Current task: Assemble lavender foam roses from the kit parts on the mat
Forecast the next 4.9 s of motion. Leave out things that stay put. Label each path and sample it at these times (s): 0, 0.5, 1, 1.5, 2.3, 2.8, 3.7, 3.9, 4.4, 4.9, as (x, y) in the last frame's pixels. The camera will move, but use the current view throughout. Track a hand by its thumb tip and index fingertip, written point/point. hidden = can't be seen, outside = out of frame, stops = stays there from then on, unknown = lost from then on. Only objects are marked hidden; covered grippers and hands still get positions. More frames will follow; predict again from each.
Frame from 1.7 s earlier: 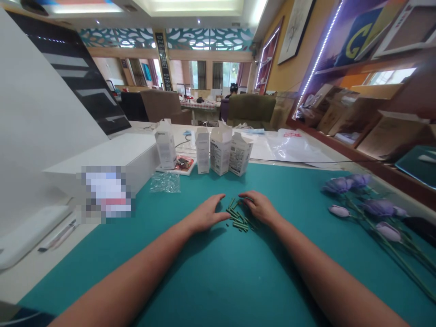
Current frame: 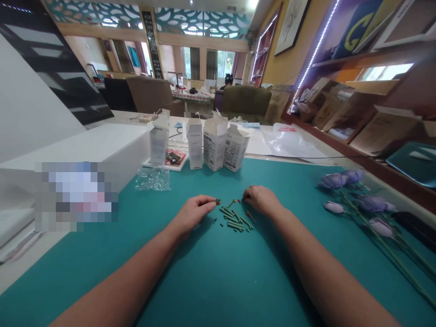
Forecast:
small red connector pin: (242, 200) (238, 198) (226, 201) (224, 206) hidden hidden (219, 198) stops
left hand: (217, 203)/(218, 204) (220, 211)/(217, 208) (223, 214)/(227, 211) (222, 216)/(224, 219) (220, 214)/(220, 217) (220, 211)/(221, 214) (219, 205)/(218, 205) (219, 205)/(216, 204) (220, 205)/(219, 204) (221, 207)/(219, 206)
right hand: (247, 199)/(244, 201) (240, 200)/(238, 201) (227, 203)/(226, 205) (227, 205)/(226, 209) (225, 208)/(223, 213) (223, 207)/(223, 210) (253, 191)/(251, 195) (256, 204)/(251, 206) (245, 199)/(241, 201) (233, 202)/(233, 205)

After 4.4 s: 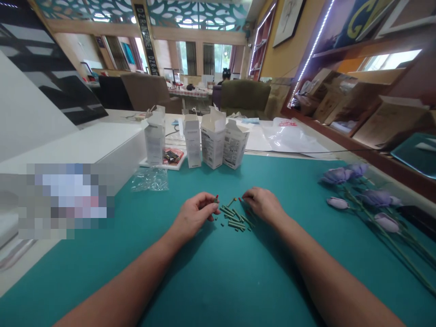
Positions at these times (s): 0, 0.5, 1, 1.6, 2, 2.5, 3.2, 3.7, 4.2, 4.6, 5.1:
green stem segment: (232, 202) hidden hidden (229, 196) (225, 200) (224, 202) (220, 207) (225, 203) (222, 196) stops
right hand: (245, 198)/(242, 200) (233, 201)/(234, 204) (235, 202)/(233, 203) (232, 193)/(230, 197) (229, 198)/(227, 200) (229, 199)/(226, 202) (226, 203)/(224, 206) (228, 200)/(231, 202) (250, 196)/(249, 201) (254, 207)/(251, 210) (253, 208)/(251, 211)

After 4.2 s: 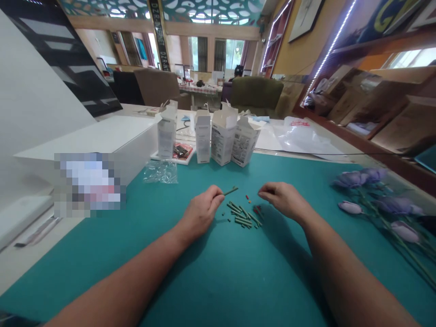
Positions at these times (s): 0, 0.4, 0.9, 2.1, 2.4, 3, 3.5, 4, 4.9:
green stem segment: (231, 191) (231, 191) (233, 193) (230, 195) (232, 199) (231, 200) (230, 201) (230, 201) (226, 196)
small red connector pin: (259, 207) hidden hidden (244, 193) (238, 195) (235, 199) hidden hidden (231, 196)
left hand: (223, 196)/(222, 203) (222, 196)/(226, 198) (224, 198)/(227, 201) (226, 204)/(229, 204) (230, 202)/(235, 204) (230, 204)/(233, 212) (230, 205)/(231, 215) (230, 205)/(231, 217) (227, 202)/(231, 199)
right hand: (258, 194)/(257, 198) (261, 205)/(258, 208) (261, 206)/(258, 208) (243, 194)/(243, 191) (236, 193)/(241, 196) (233, 195)/(238, 199) (233, 197)/(237, 200) (232, 198)/(237, 202) (256, 208)/(257, 210)

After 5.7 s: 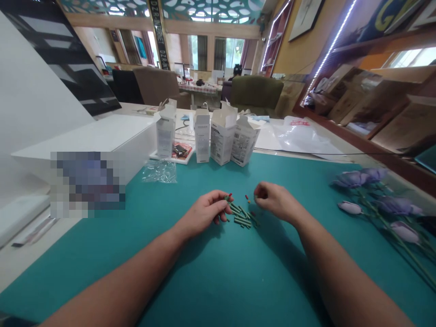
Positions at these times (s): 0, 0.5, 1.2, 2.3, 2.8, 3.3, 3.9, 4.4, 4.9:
green stem segment: (247, 204) (240, 197) (237, 198) (237, 199) (239, 196) (236, 193) (229, 192) (230, 196) (229, 198)
small red connector pin: (247, 197) (247, 197) (247, 197) (247, 197) (247, 197) hidden hidden (234, 191) (231, 196)
left hand: (229, 202)/(232, 202) (230, 204)/(235, 201) (229, 205)/(234, 203) (234, 206)/(236, 207) (231, 202)/(233, 214) (228, 201)/(235, 200) (227, 199)/(233, 195) (229, 198)/(234, 200) (229, 201)/(234, 207)
right hand: (257, 201)/(252, 198) (241, 187)/(251, 194) (239, 189)/(249, 195) (237, 192)/(245, 197) (249, 180)/(247, 190) (246, 195)/(247, 198) (243, 190)/(239, 189) (234, 190)/(236, 194) (231, 194)/(233, 198)

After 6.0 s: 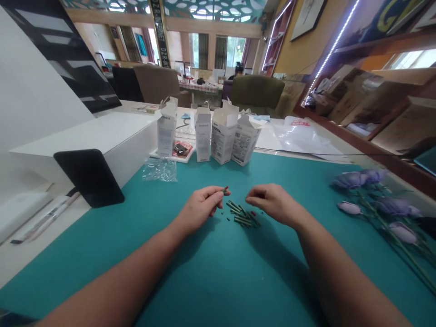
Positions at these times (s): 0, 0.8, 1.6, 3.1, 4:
green stem segment: hidden (251, 201) (235, 192) (233, 194) (243, 193)
left hand: (225, 194)/(231, 194) (223, 195)/(230, 194) (226, 194)/(230, 200) (227, 200)/(234, 206) (233, 209)/(240, 200)
right hand: (247, 201)/(246, 207) (260, 208)/(258, 210) (239, 187)/(239, 189) (237, 188)/(236, 193) (256, 212)/(254, 213)

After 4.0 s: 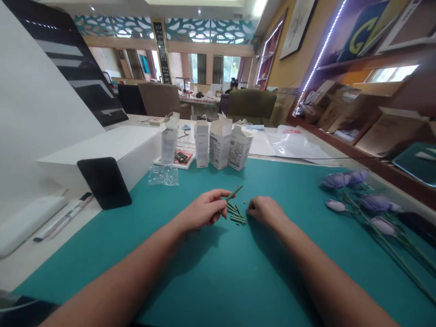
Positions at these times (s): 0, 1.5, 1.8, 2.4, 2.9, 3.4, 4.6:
green stem segment: (236, 191) outside (60, 241) (290, 211) (287, 147) (264, 183) (217, 176)
white rose kit box with purple flower picture: hidden (150, 214) (238, 226) (283, 199) (284, 198) (291, 224) (262, 215)
left hand: (227, 203)/(234, 198) outside (85, 242)/(87, 254) (264, 215)/(258, 205) (274, 160)/(263, 175) (266, 195)/(259, 206) (232, 188)/(228, 197)
right hand: (251, 212)/(249, 212) (167, 226)/(165, 206) (237, 213)/(235, 196) (276, 224)/(270, 207) (299, 220)/(296, 200) (310, 219)/(306, 215) (303, 245)/(286, 201)

